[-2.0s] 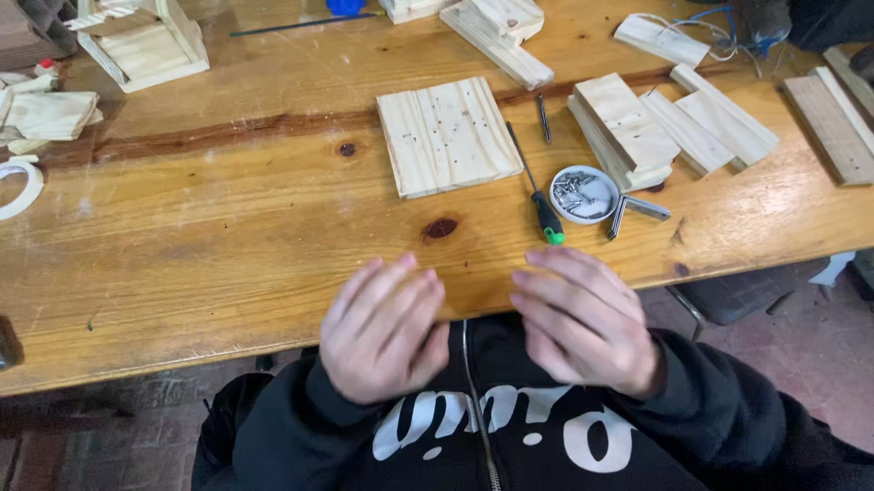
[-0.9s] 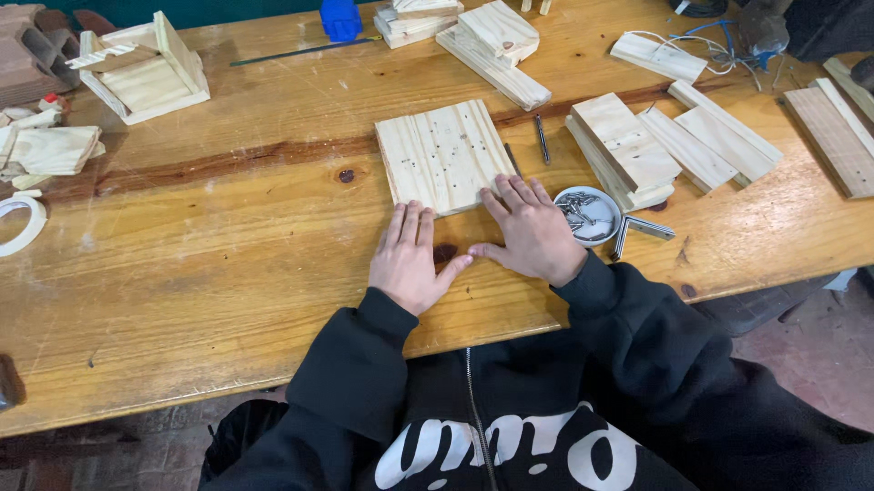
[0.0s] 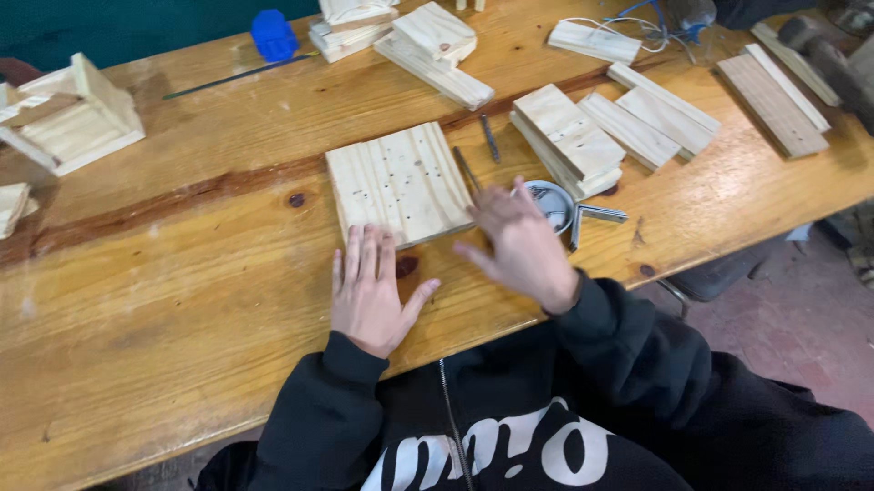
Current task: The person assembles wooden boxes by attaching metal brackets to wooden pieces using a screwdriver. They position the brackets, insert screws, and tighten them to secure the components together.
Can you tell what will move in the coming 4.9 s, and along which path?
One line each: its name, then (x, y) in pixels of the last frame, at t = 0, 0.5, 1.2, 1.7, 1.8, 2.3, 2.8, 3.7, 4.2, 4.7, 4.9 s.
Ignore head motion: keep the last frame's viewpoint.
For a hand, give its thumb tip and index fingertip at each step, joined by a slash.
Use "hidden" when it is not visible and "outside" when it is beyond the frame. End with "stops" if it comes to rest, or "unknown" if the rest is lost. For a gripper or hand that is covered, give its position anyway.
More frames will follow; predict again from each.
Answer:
small drilled wooden plank: (568, 131) (567, 128) (455, 233) (435, 273) (432, 272) (435, 269) (436, 271) (431, 273) (444, 299) stops
metal L-shaped bracket: (580, 210) (580, 210) (580, 210) (580, 210) (580, 210) (580, 210) (585, 210) (447, 272) (454, 278) (465, 275) (465, 276)
left hand: (442, 284)/(390, 236) (480, 293)/(471, 268) (423, 279)/(392, 248) (439, 306)/(408, 260) (435, 301)/(407, 261) (434, 297)/(407, 264) (436, 297)/(411, 264) (440, 301)/(411, 264) (426, 302)/(428, 279) stops
right hand: (454, 251)/(466, 207) (565, 167)/(610, 124) (495, 263)/(499, 201) (475, 293)/(452, 241) (475, 289)/(455, 241) (595, 222)/(605, 211) (606, 218)/(598, 207) (455, 245)/(455, 242) (478, 290)/(477, 278) (464, 280)/(462, 276) (464, 287)/(462, 276)

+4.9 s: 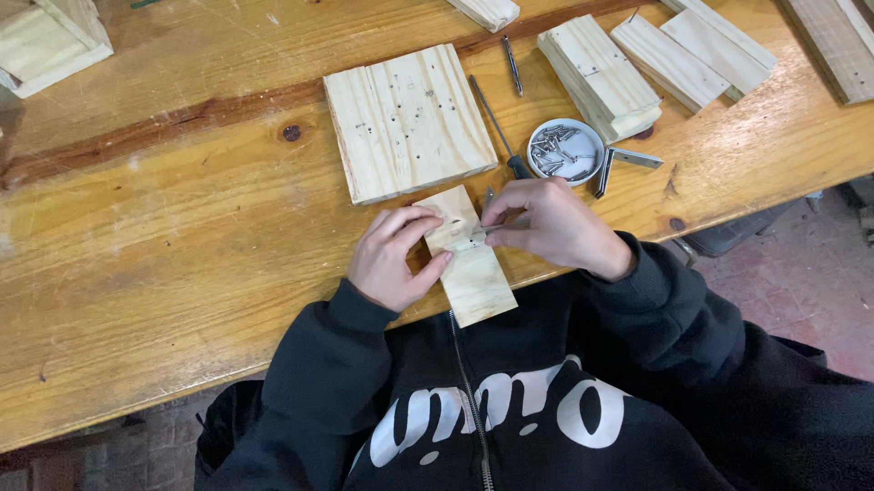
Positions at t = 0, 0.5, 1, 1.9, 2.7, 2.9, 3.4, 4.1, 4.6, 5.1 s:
metal L-shaped bracket: (488, 226) (463, 222) (468, 233) (469, 240) (471, 242) (471, 242) (473, 242) (473, 242) (469, 242) (464, 241)
small metal screw: hidden hidden hidden hidden hidden hidden hidden hidden (447, 245) (471, 233)
left hand: (448, 253)/(443, 224) (449, 254)/(439, 210) (450, 254)/(442, 226) (445, 260)/(442, 242) (440, 255)/(439, 247) (439, 255)/(439, 244) (438, 241)/(442, 233) (450, 247)/(444, 223) (439, 245)/(448, 240) (450, 249)/(439, 238)
right hand: (486, 239)/(485, 226) (496, 233)/(487, 245) (499, 235)/(486, 234) (488, 242)/(488, 225) (491, 249)/(490, 234) (498, 246)/(493, 226) (570, 167)/(566, 164) (504, 207)/(498, 219) (450, 242)/(445, 245) (473, 231)/(468, 192)

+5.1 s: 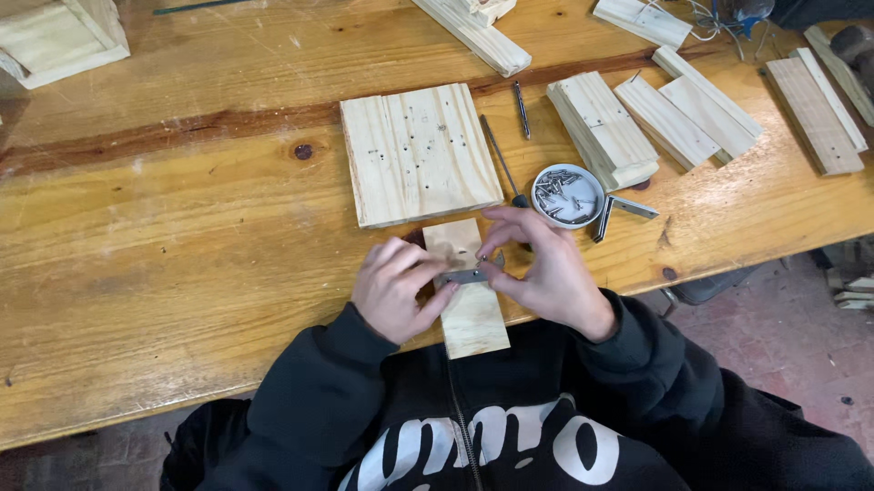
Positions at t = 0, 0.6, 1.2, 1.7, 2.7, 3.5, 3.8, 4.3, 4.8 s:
metal L-shaped bracket: (468, 276) (467, 279) (478, 277) (484, 276) stops
green and black screwdriver: (519, 198) (519, 198) (519, 198) (529, 197) (555, 216) (527, 221) (519, 225) (516, 221) (512, 225)
small metal screw: (478, 269) (478, 275) (479, 276) (479, 276) (483, 275) (489, 276) stops
left hand: (454, 282)/(443, 270) (451, 286)/(443, 279) (458, 291)/(452, 282) (476, 316)/(472, 281) stops
right hand: (480, 267)/(478, 229) (482, 279)/(466, 241) (516, 231)/(529, 204) (536, 231)/(552, 211) (587, 207)/(633, 137) (550, 218)/(581, 153) (526, 231)/(568, 171) (525, 216)/(554, 156) (523, 225)/(562, 170)

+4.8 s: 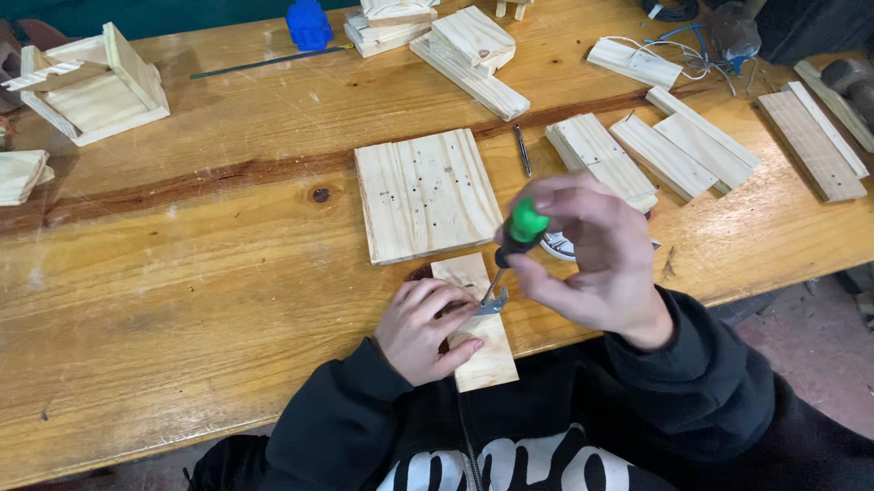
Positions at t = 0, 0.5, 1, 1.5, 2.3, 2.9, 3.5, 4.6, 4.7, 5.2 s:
green and black screwdriver: (507, 255) (517, 248) (519, 250) (511, 254) (515, 258) (517, 258) (516, 257) (555, 235) (545, 240) (530, 240)
left hand: (481, 340)/(477, 308) (482, 342)/(478, 309) (484, 341)/(479, 307) (482, 340)/(477, 308) (481, 340)/(476, 308) (478, 338)/(473, 303) (472, 366)/(468, 305) (481, 374)/(471, 294) stops
right hand: (515, 255)/(545, 205) (504, 248)/(552, 199) (529, 247)/(560, 197) (527, 246)/(552, 205) (519, 247)/(555, 193) (521, 244)/(544, 190) (514, 238)/(548, 192) (547, 258)/(571, 247) (538, 270)/(560, 255) (575, 232)/(577, 233)

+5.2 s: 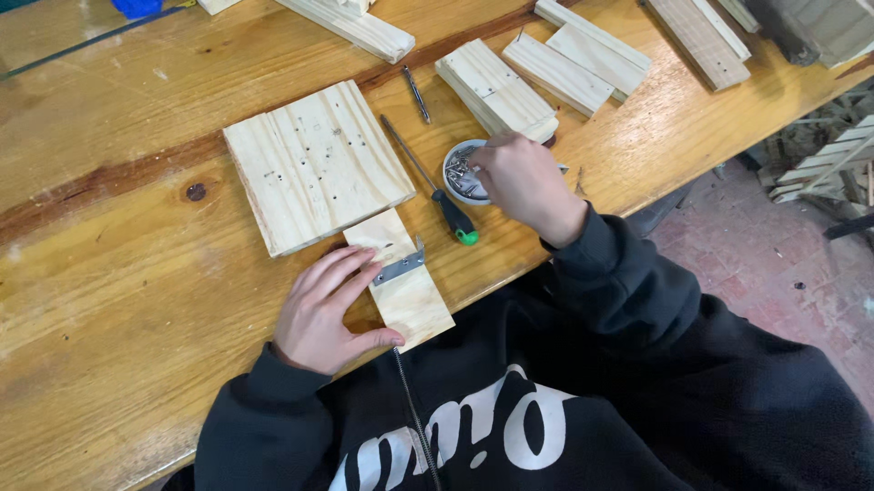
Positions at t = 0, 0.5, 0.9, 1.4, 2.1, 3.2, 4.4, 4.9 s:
green and black screwdriver: (438, 196) (438, 196) (438, 196) (438, 196) (438, 196) (422, 197) (364, 217) (355, 214)
small metal screw: hidden (451, 174) (366, 273) (364, 271) (367, 271) (372, 273) (354, 281) (357, 280)
left hand: (410, 339)/(383, 263) (409, 339)/(381, 263) (407, 341)/(376, 266) (405, 340)/(367, 272) (402, 330)/(361, 273) (403, 327)/(371, 281) stops
right hand: (481, 171)/(482, 172) (465, 177)/(458, 176) (379, 260)/(381, 270) (379, 264)/(377, 270) (373, 272)/(384, 271) (421, 213)/(432, 197) (388, 177)/(393, 134) (361, 173)/(368, 128)

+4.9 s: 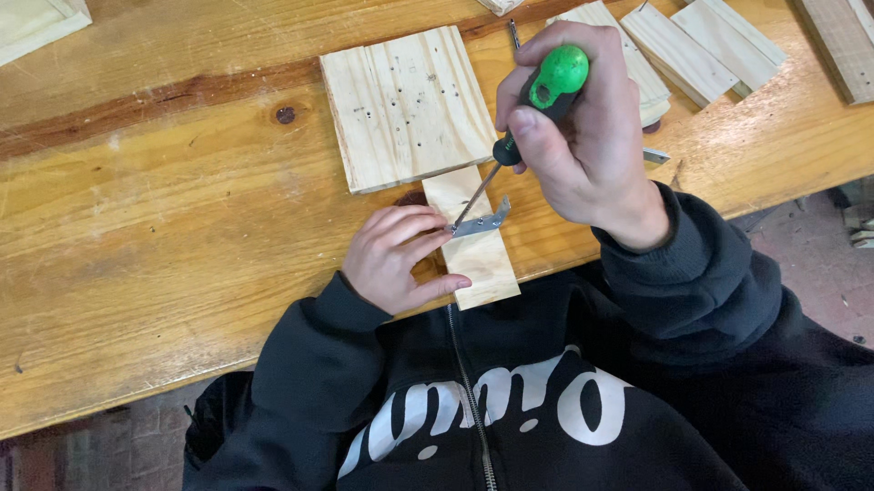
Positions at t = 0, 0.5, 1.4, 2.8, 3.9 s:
right hand: (518, 109)/(529, 63) (485, 113)/(546, 44) (464, 160)/(498, 73) (505, 134)/(524, 71) (469, 143)/(504, 69)

